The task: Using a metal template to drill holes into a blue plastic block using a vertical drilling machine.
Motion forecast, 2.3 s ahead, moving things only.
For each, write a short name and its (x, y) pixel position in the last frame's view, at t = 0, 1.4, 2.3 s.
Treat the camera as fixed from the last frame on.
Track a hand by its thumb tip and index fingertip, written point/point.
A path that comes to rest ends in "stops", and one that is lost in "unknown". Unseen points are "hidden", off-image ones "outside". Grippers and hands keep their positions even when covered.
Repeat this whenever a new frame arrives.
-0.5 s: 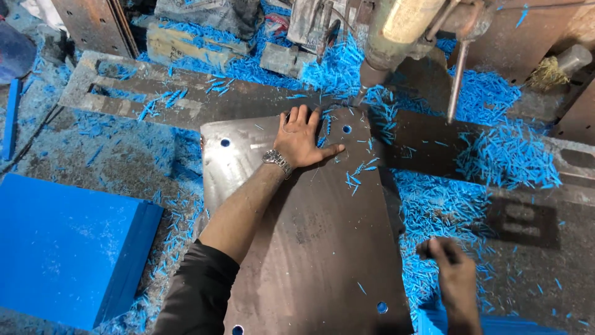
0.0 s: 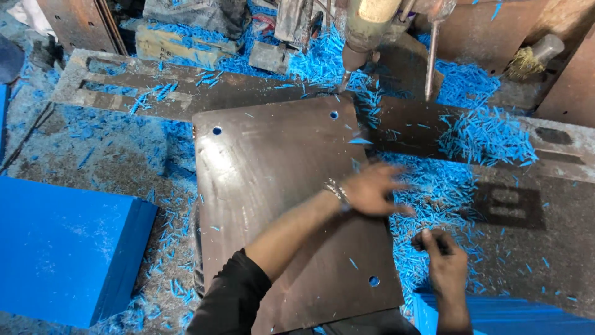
brown metal template with corner holes: (293, 214) (303, 210) (304, 237)
left hand: (399, 205)/(400, 179) (213, 150)/(204, 159) (210, 294)/(212, 309)
right hand: (427, 236)/(421, 239) (414, 284)/(412, 290) (416, 210)/(416, 217)

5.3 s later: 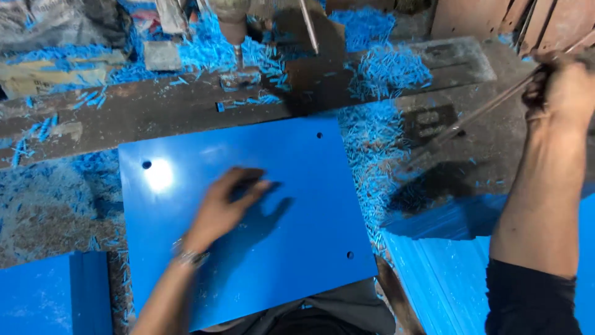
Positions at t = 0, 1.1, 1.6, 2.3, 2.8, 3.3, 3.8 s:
brown metal template with corner holes: (479, 114) (404, 123) (421, 110) stops
blue plastic block with four drilled holes: (249, 219) (247, 227) (253, 221) (325, 209) outside outside outside
left hand: (266, 193)/(264, 179) (128, 258)/(121, 257) (134, 262)/(131, 260) (178, 216)/(181, 205) (427, 199)/(419, 173) (495, 207)/(488, 194) (498, 236)/(509, 196)
right hand: (551, 61)/(548, 66) (425, 87)/(422, 91) (349, 193)/(352, 197) (463, 234)/(462, 232) outside outside unknown

